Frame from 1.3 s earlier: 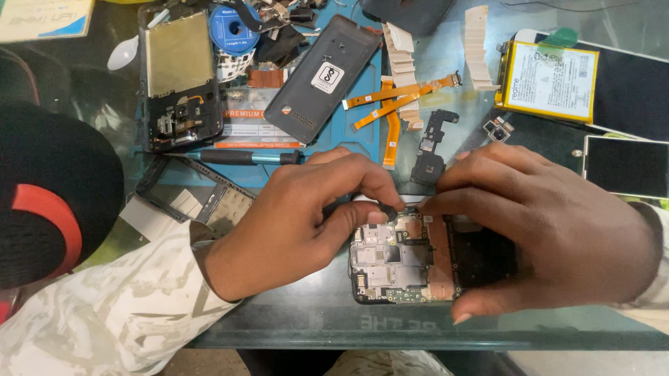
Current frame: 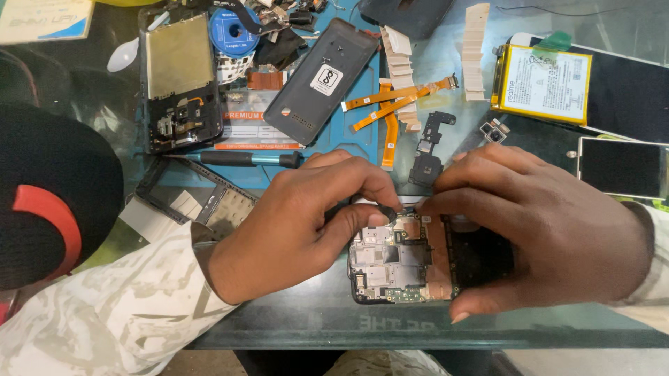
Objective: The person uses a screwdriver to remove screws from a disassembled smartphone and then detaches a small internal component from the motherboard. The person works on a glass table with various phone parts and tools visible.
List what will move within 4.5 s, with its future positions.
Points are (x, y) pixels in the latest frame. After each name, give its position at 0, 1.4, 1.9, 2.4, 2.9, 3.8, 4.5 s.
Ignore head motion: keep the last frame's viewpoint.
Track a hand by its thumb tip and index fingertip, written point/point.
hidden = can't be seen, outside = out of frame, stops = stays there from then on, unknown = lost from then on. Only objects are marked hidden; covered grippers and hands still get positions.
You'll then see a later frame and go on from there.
phone motherboard with copper foil: (420, 260) (420, 260) (420, 260) (415, 243) (408, 239) (419, 203) (422, 207)
small black plastic piece: (387, 213) (383, 206) (382, 197) (373, 178) (365, 160) (355, 170) hidden
left hand: (378, 216)/(385, 200) (373, 211)/(380, 195) (378, 208)/(391, 185) (371, 198)/(370, 170) (356, 209)/(389, 201) (390, 217)/(387, 187) (379, 208)/(392, 192)
right hand: (461, 322)/(433, 212) (482, 368)/(479, 306) (431, 313)/(412, 198) (436, 300)/(413, 196) (441, 291)/(430, 203) (441, 231)/(426, 184) (464, 217)/(452, 185)

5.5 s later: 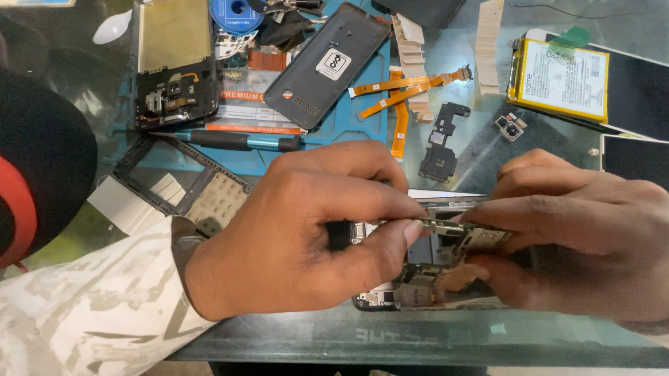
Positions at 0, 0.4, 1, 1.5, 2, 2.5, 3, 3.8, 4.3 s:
phone motherboard with copper foil: (450, 245) (449, 255) (471, 246) (484, 256) (471, 246) (471, 242) (468, 245) (465, 242) (463, 241)
small black plastic piece: hidden hidden (427, 253) (438, 252) (430, 235) (430, 225) (425, 226) (424, 223) (420, 225)
left hand: (406, 242)/(420, 223) (391, 204)/(428, 170) (417, 272)/(434, 236) (421, 271)/(433, 232) (430, 261)/(415, 227) (415, 240)/(408, 221) (415, 242)/(406, 223) (413, 238)/(404, 223) (416, 240)/(403, 229)
right hand: (482, 262)/(477, 210) (484, 273)/(481, 235) (564, 285)/(503, 247) (520, 279)/(500, 241) (501, 258)/(499, 219) (498, 260)/(491, 212) (488, 254)/(480, 209) stops

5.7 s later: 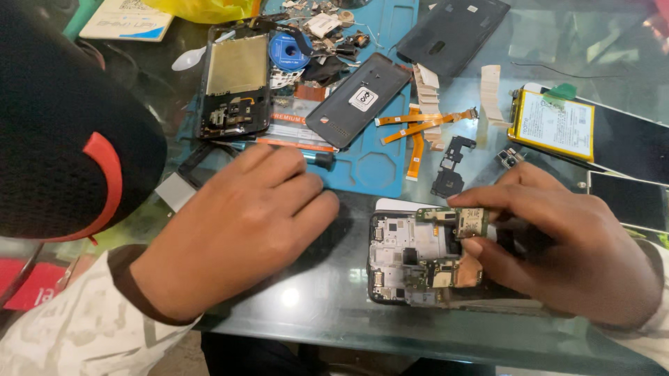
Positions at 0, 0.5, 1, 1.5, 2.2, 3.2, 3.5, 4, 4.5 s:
black and teal precision screwdriver: (284, 153) (292, 154) (319, 128) (414, 134) (416, 136) (416, 144) (411, 134) (417, 144) (413, 140)
phone motherboard with copper foil: (450, 251) (450, 248) (440, 259) (435, 272) stops
left hand: (312, 228)/(309, 216) (270, 165)/(279, 148) (291, 155)/(318, 106) (420, 159)/(440, 29) (393, 179)/(412, 67) (402, 173)/(423, 48) (404, 163)/(409, 43) (408, 171)/(428, 58) (409, 170)/(414, 54)
right hand: (476, 245)/(464, 199) (465, 247)/(448, 198) (463, 291)/(441, 205) (470, 338)/(435, 218) (456, 330)/(435, 214) (457, 322)/(436, 207) (458, 324)/(435, 207) (457, 322)/(433, 218) (466, 326)/(427, 213)

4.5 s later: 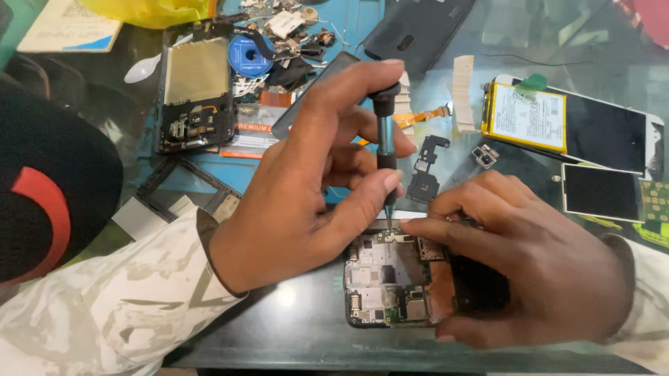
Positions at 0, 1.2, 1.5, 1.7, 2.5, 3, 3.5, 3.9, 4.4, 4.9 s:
black and teal precision screwdriver: (387, 155) (395, 166) (397, 170) (395, 165) (400, 173) (397, 169) stops
left hand: (386, 183)/(382, 60) (396, 196)/(395, 80) (399, 199)/(398, 86) (402, 197)/(398, 79) (401, 206)/(400, 101) (401, 202)/(397, 88) stops

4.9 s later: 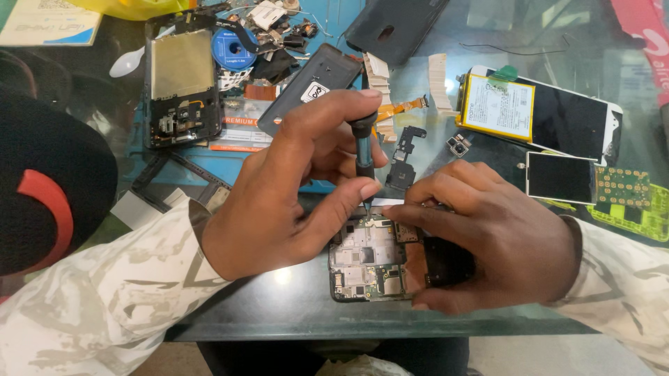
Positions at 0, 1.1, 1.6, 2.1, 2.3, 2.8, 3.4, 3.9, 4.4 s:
left hand: (369, 190)/(361, 94) (369, 191)/(361, 96) (368, 193)/(363, 97) (368, 193)/(359, 99) (371, 193)/(363, 96) (367, 193)/(359, 99) (369, 195)/(364, 101) (369, 193)/(364, 102) (368, 198)/(363, 109)

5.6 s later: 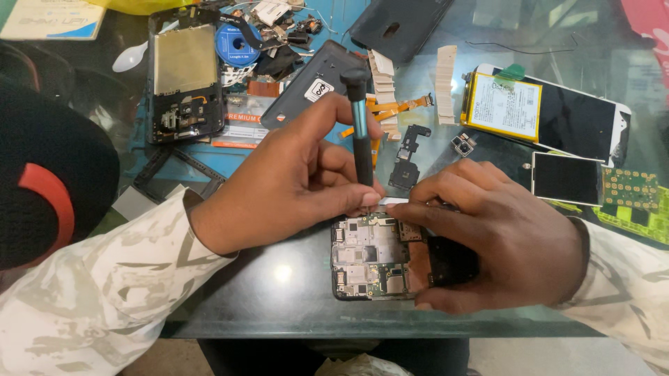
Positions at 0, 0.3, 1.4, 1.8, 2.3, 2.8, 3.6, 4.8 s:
black and teal precision screwdriver: (362, 141) (356, 144) (351, 144) (351, 145) (349, 148) (344, 159) (336, 172) (331, 178)
left hand: (368, 197)/(371, 141) (368, 201)/(369, 144) (364, 195)/(366, 151) (363, 198)/(366, 154) (361, 201)/(371, 155) (357, 212)/(370, 170) (344, 221)/(358, 196) (345, 223)/(350, 204)

